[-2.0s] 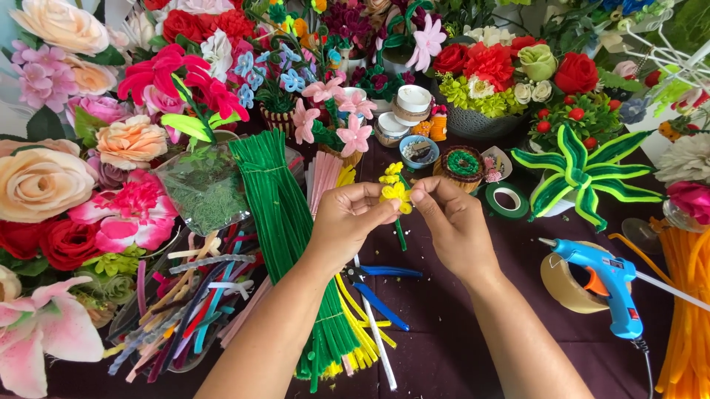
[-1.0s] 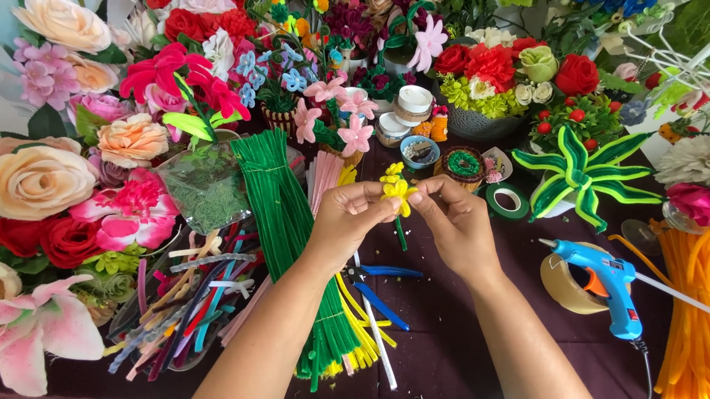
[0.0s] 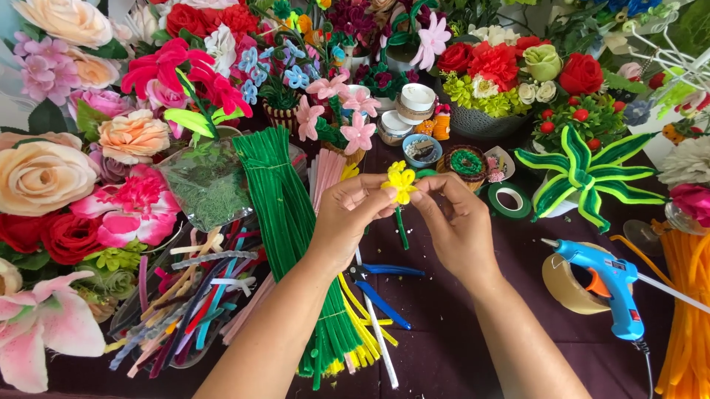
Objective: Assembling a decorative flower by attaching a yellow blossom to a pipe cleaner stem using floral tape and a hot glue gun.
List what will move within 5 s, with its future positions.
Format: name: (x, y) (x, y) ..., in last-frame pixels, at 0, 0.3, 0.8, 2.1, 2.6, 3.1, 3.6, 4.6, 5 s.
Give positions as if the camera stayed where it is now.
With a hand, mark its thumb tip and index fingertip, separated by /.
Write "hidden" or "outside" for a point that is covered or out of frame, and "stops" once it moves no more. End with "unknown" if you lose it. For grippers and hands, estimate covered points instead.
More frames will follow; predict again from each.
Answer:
yellow pipe cleaner flower with bent green stem: (399, 184) (400, 191) (404, 192) (405, 200) (410, 195) (401, 207) (403, 204) (402, 196) (403, 196)
left hand: (398, 192)/(398, 182) (405, 201)/(403, 188) (405, 200)/(402, 189) (407, 207)/(404, 195) (409, 198)/(408, 187) (403, 208)/(409, 198) (409, 212)/(409, 200) (404, 205)/(402, 188) (405, 204)/(403, 190)

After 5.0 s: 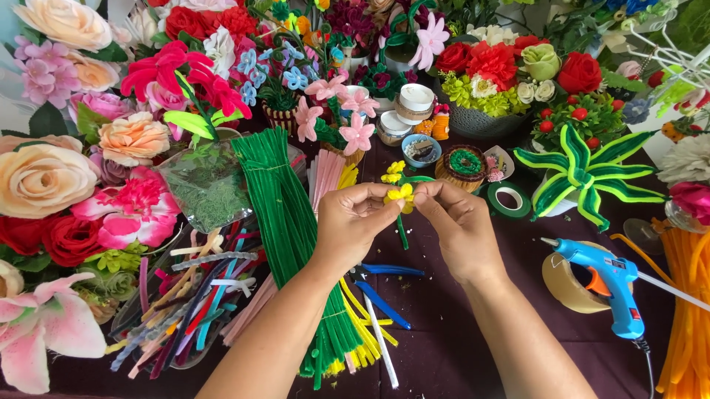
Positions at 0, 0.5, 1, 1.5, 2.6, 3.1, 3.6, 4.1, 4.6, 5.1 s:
yellow pipe cleaner flower with bent green stem: (402, 196) (401, 196) (400, 197) (398, 199) (394, 190) (399, 194) (401, 196) (400, 190) (399, 188) (401, 182)
right hand: (414, 194)/(409, 200) (419, 186)/(409, 191) (421, 188)/(410, 195) (416, 200)/(407, 194) (411, 192)/(407, 195) (416, 190)/(407, 196) (411, 191)/(405, 198) (417, 184)/(411, 189) (408, 197)/(402, 201) (399, 200)/(402, 200)

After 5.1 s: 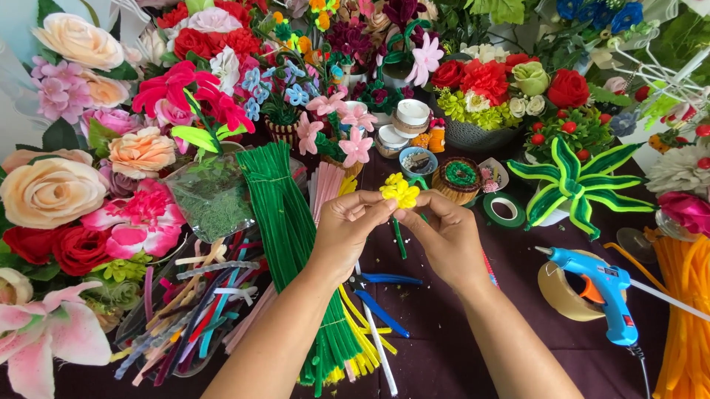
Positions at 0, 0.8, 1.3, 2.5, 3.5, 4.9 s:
yellow pipe cleaner flower with bent green stem: (399, 193) (398, 204) (397, 200) (401, 205) (395, 207) (413, 228)
left hand: (398, 204)/(396, 196) (402, 217)/(399, 200) (396, 205)/(395, 194) (397, 210)/(394, 196) (403, 215)/(403, 212) (406, 231)/(405, 229)
right hand: (397, 210)/(401, 210) (408, 204)/(404, 208) (397, 211)/(398, 208) (404, 208)/(397, 213) (400, 219)/(394, 224) (407, 234)/(402, 222)

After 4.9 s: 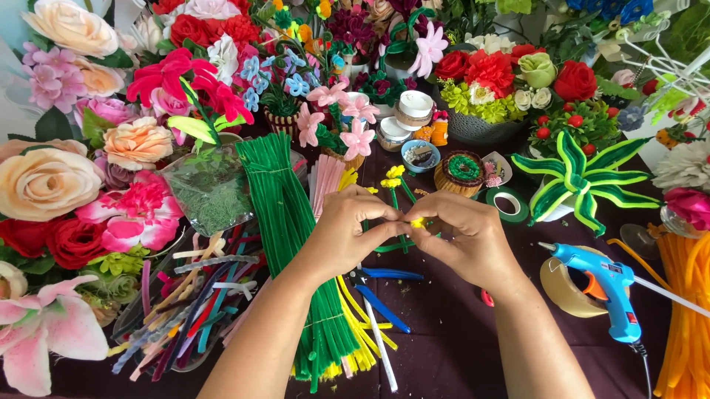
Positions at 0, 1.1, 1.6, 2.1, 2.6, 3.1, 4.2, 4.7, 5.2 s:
yellow pipe cleaner flower with bent green stem: (415, 224) (408, 245) (409, 242) (406, 245) (408, 238) (409, 232) (403, 236) (399, 220) (406, 208)
left hand: (408, 227)/(406, 224) (400, 247)/(398, 251) (401, 241)/(396, 250) (400, 245)/(395, 255) (398, 247)/(395, 254) (398, 230)/(405, 226) (397, 227)/(400, 229) (393, 220)/(399, 213) (384, 207)/(399, 187)
right hand: (409, 230)/(404, 217) (398, 261)/(388, 244) (392, 259)/(387, 240) (395, 263)/(385, 239) (402, 253)/(397, 250) (397, 253)/(389, 204) (393, 245)/(389, 227) (393, 248)/(401, 195) (412, 210)/(409, 190)

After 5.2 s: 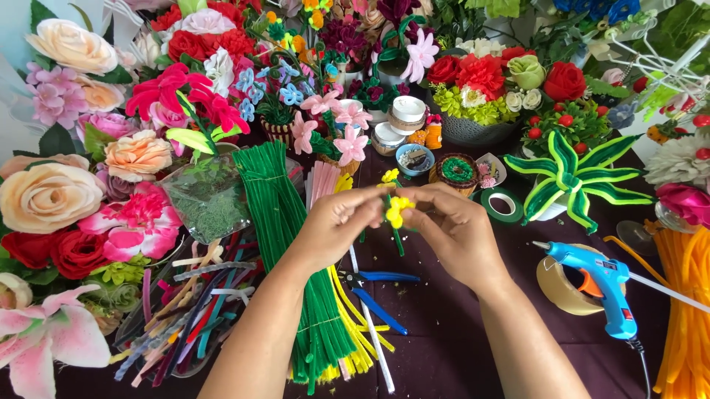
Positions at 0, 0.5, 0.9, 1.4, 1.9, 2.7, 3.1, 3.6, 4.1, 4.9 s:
yellow pipe cleaner flower with bent green stem: (397, 211) (387, 210) (389, 211) (388, 199) (390, 201) (385, 199) (386, 204) (389, 203) stops
left hand: (376, 211)/(391, 191) (383, 216)/(385, 199) (386, 217)/(385, 205) (387, 207)/(386, 196) (389, 210)/(388, 192) (385, 208)/(384, 188) (387, 211)/(387, 191) (392, 210)/(389, 193) (384, 203)/(380, 189) (383, 205)/(384, 188)
right hand: (403, 213)/(399, 193) (402, 206)/(395, 193) (395, 207)/(396, 210) (390, 206)/(390, 203) (394, 208)/(402, 190) (394, 209)/(395, 212) (395, 207)/(391, 219) (403, 205)/(398, 212) (396, 202)/(393, 209) (394, 204)/(394, 210)

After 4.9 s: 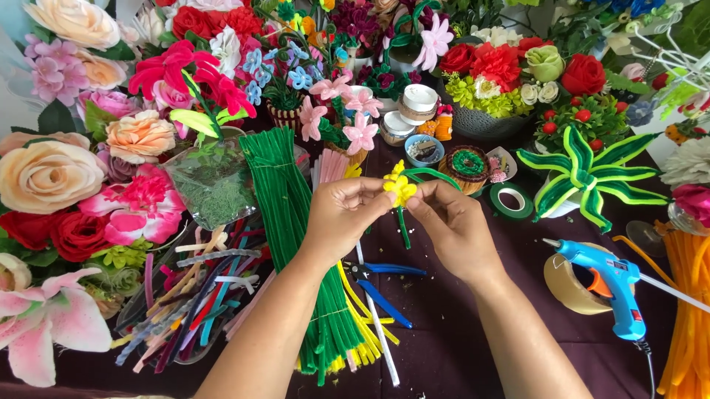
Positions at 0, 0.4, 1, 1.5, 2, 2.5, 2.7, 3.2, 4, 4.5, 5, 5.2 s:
yellow pipe cleaner flower with bent green stem: (399, 190) (401, 193) (393, 195) (396, 200) (397, 199) (397, 200) (400, 201) (407, 215) (409, 231) (408, 248) stops
left hand: (395, 197)/(396, 180) (390, 206)/(398, 183) (386, 195)/(390, 187) (389, 200)/(394, 194) (389, 198)/(392, 192) (390, 194)/(392, 194) (391, 196)/(389, 200) (395, 208)/(397, 209) (401, 229)/(401, 227) (403, 247)/(403, 246) (404, 251)/(400, 256) (404, 252)/(401, 257)
right hand: (406, 197)/(405, 203) (417, 200)/(411, 207) (412, 202)/(416, 187) (414, 197)/(414, 194) (414, 196)/(410, 194) (414, 202)/(416, 206) (415, 197)/(412, 215) (390, 221)/(391, 200) (400, 236)/(397, 230) (400, 259)/(385, 246) (399, 280)/(377, 239) (397, 267)/(385, 254)

